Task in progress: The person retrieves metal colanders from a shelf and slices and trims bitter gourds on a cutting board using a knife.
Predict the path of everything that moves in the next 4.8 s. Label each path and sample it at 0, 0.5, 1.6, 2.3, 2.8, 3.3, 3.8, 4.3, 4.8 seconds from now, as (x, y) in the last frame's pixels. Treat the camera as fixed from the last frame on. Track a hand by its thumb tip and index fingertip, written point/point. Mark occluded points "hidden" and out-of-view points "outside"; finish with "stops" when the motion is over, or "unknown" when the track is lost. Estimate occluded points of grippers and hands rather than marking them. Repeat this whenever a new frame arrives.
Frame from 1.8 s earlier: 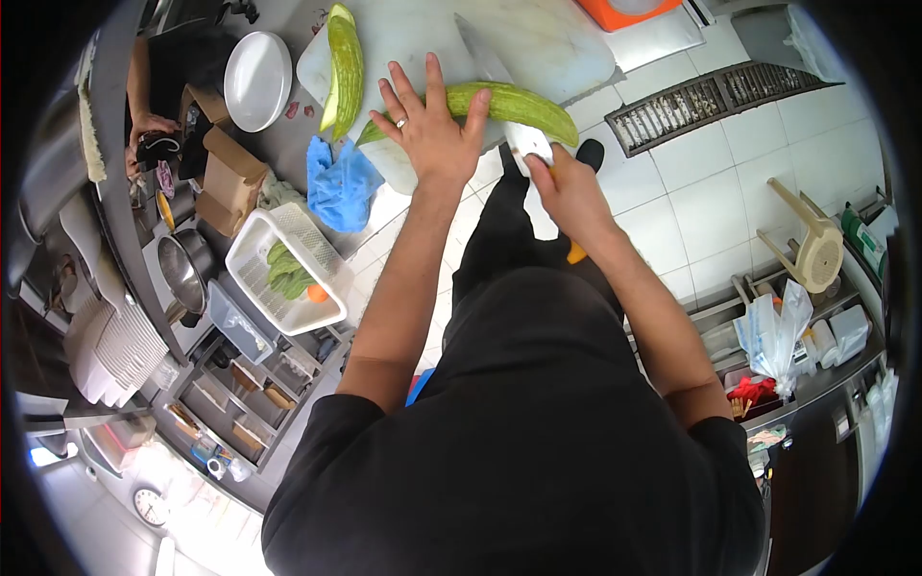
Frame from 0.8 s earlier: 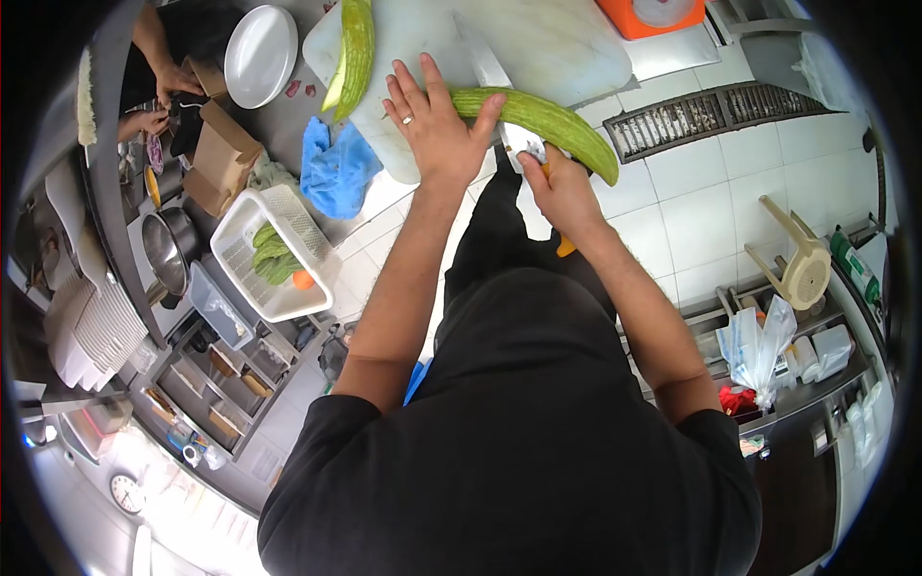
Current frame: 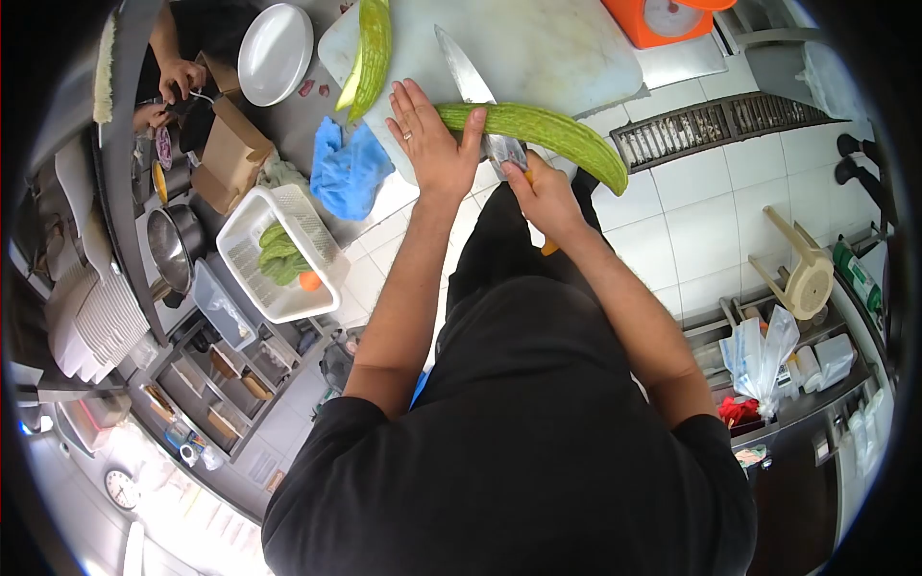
large knife with orange handle: (497, 137) (478, 132) (455, 160) (542, 124) (546, 79) (587, 79) (595, 84) (619, 154) (648, 181)
long light green bitter gourd: (533, 124) (523, 123) (648, 248) (334, 60) (345, 93) (382, 58) stops
long ridged green bitter gourd: (274, 235) (274, 235) (274, 235) (274, 235) (274, 235) (280, 246) (249, 240) (344, 128) (496, 90)
split pale bitter gourd: (370, 55) (370, 55) (370, 55) (389, 49) (422, 61) stops
left hand: (488, 115)/(408, 84) (488, 118)/(407, 87) (649, 252)/(644, 235) (358, 32)/(333, 24) (384, 78)/(347, 50) (278, 251)/(273, 225) (244, 257)/(228, 243) (317, 191)/(282, 132) (568, 113)/(558, 54)
right hand: (506, 167)/(518, 170) (488, 163)/(502, 165) (482, 197)/(504, 187) (548, 162)/(569, 176) (560, 118)/(586, 125) (591, 112)/(613, 115) (599, 127)/(621, 141) (620, 194)/(628, 212) (652, 210)/(647, 231)

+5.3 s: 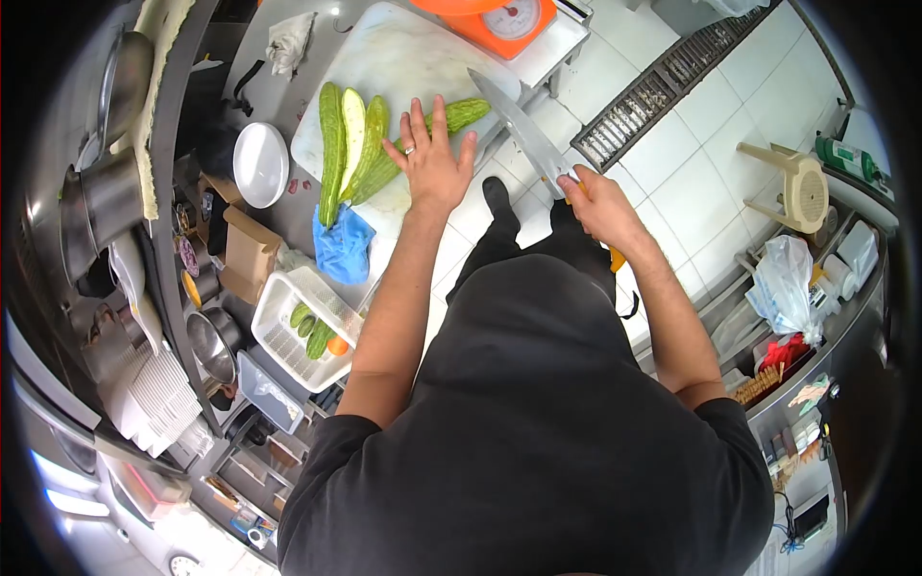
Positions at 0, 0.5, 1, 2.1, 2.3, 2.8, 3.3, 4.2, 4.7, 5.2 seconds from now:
large knife with orange handle: (545, 156) (515, 146) (518, 154) (525, 129) (521, 134) (486, 137) (487, 140) (436, 100) (466, 135) (458, 130)
long ridged green bitter gourd: (418, 141) (420, 139) (442, 144) (477, 98) (476, 105) (486, 106) (496, 107) (507, 112) (579, 129) (314, 129)
left hand: (473, 138)/(437, 101) (471, 139)/(442, 104) (455, 155)/(415, 128) (458, 116)/(408, 94) (456, 117)/(407, 94) unknown
right hand: (562, 180)/(578, 193) (527, 164)/(542, 176) (530, 177)/(539, 192) (526, 148)/(537, 161) (526, 151)/(537, 166) (491, 156)/(502, 168) (488, 160)/(500, 170) (481, 170)/(487, 171) (478, 155)/(495, 149) (474, 154)/(496, 153)

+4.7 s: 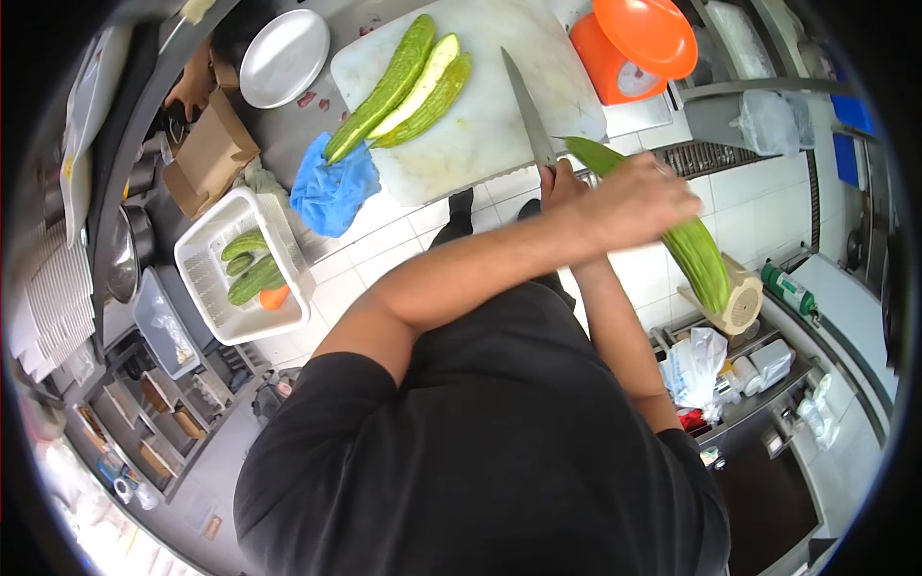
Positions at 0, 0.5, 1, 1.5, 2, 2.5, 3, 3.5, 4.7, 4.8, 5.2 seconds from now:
large knife with orange handle: (542, 147) (540, 139) (525, 130) (443, 125) (536, 97) (531, 105) (514, 95) (577, 112) (608, 138) (610, 137) (596, 140)
long ridged green bitter gourd: (666, 209) (399, 51) (372, 61) (354, 80) (348, 88) stops
dark green bitter gourd, blunt end: (254, 281) (254, 281) (254, 281) (254, 281) (254, 281) (252, 281) (191, 317) (215, 269) (498, 128) stops
left hand: (662, 224)/(680, 208) (425, 70)/(389, 44) (387, 66)/(348, 51) (377, 97)/(330, 80) (246, 199)/(224, 198) (239, 277)/(249, 287) (182, 323)/(183, 314) (204, 271)/(194, 255) (506, 150)/(485, 108) (504, 152)/(486, 110) (500, 144)/(483, 106)
right hand: (544, 170)/(558, 173) (545, 169)/(560, 178) (527, 161)/(542, 173) (435, 142)/(454, 145) (540, 132)/(553, 133) (536, 140)/(545, 153) (518, 121)/(528, 136) (585, 148)/(593, 160) (633, 186)/(645, 188) (634, 188)/(646, 190) (625, 191)/(638, 194)

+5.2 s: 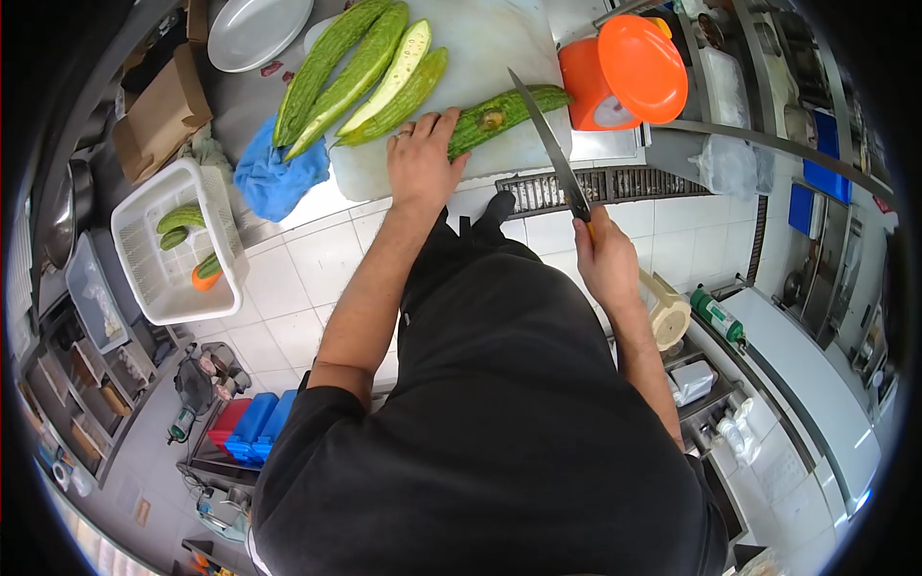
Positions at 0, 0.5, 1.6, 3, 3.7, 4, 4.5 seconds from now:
large knife with orange handle: (562, 168) (554, 166) (581, 168) (512, 180) (594, 184) (600, 195) (633, 274)
dark green bitter gourd, blunt end: (464, 130) (468, 130) (435, 140) (423, 153) (397, 158) (396, 142) (396, 142)
blemished bitter gourd chunk: hidden hidden hidden (487, 107) (487, 107) (489, 103) (584, 201)
left hand: (463, 153)/(455, 112) (461, 154)/(459, 112) (460, 152)/(436, 115) (451, 167)/(408, 135) (490, 143)/(468, 93) (485, 131)/(462, 90) (580, 225)/(575, 183)
right hand: (580, 223)/(592, 228) (576, 214)/(587, 211) (596, 223)/(607, 225) (538, 221)/(550, 217) (602, 238)/(613, 239) (603, 248)/(614, 254) (625, 301)/(627, 305)

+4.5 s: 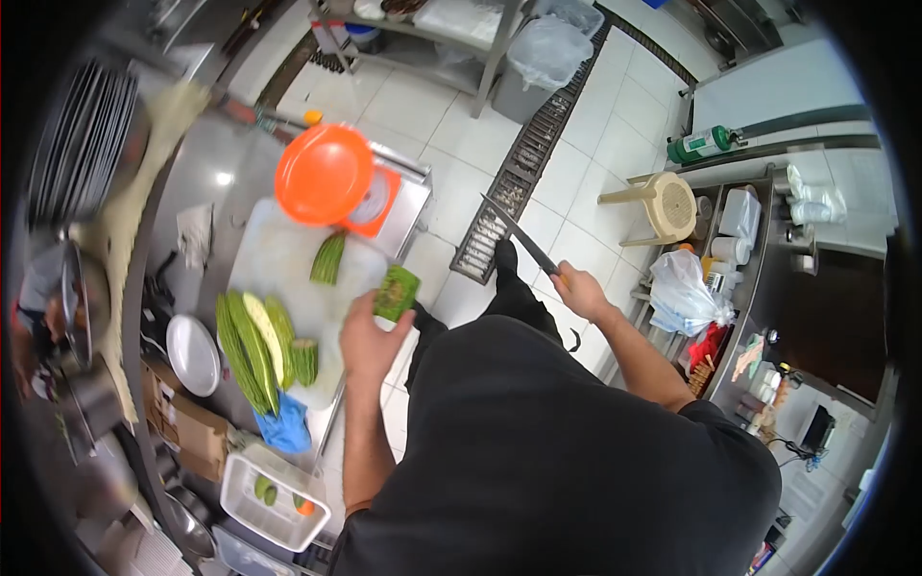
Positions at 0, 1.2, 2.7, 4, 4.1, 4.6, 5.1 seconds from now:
large knife with orange handle: (536, 252) (625, 238) (393, 298) (571, 256) (579, 257) (562, 246) (419, 275)
tapered bitter gourd piece: (329, 258) (329, 258) (334, 288) (321, 305) (321, 305) (321, 305) (326, 294)
small bitter gourd tip: hidden hidden (339, 273) (532, 187) (585, 78) hidden hidden
left hand: (408, 311)/(378, 291) (553, 204)/(537, 209) (343, 302)/(321, 283) (544, 167)/(532, 177) (606, 88)/(570, 85) (485, 220)/(468, 203) (337, 303)/(311, 289)
right hand: (554, 278)/(562, 276) (626, 252)/(629, 258) (427, 314)/(434, 304) (582, 280)/(586, 281) (588, 277)/(592, 279) (576, 265)/(580, 276) (444, 283)/(456, 280)

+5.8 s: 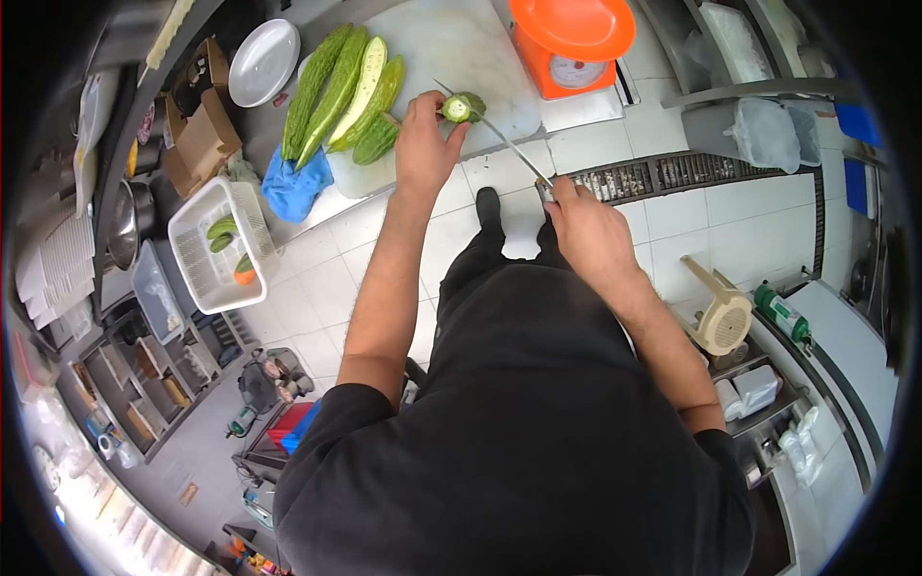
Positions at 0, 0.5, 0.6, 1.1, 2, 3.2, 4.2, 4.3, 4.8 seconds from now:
large knife with orange handle: (519, 154) (507, 156) (507, 156) (507, 157) (528, 168) (536, 180) (532, 165) (533, 162) (498, 171)
dark green bitter gourd, blunt end: (376, 138) (376, 138) (376, 138) (376, 138) (376, 138) (445, 128) (438, 124) stops
tapered bitter gourd piece: (462, 107) (459, 108) (459, 108) (450, 99) (301, 97) (311, 91) stops
left hand: (466, 126)/(443, 100) (463, 126)/(443, 103) (463, 127)/(443, 102) (463, 103)/(439, 80) (335, 119)/(303, 103) (445, 151)/(427, 121) (452, 135)/(422, 114) (453, 127)/(424, 106) (439, 138)/(413, 119)
right hand: (554, 207)/(565, 197) (535, 206)/(549, 197) (530, 197)/(544, 189) (531, 197)/(543, 186) (556, 205)/(568, 197) (562, 223)/(577, 218) (554, 211)/(571, 210) (555, 210)/(571, 209) (540, 217)/(558, 212)

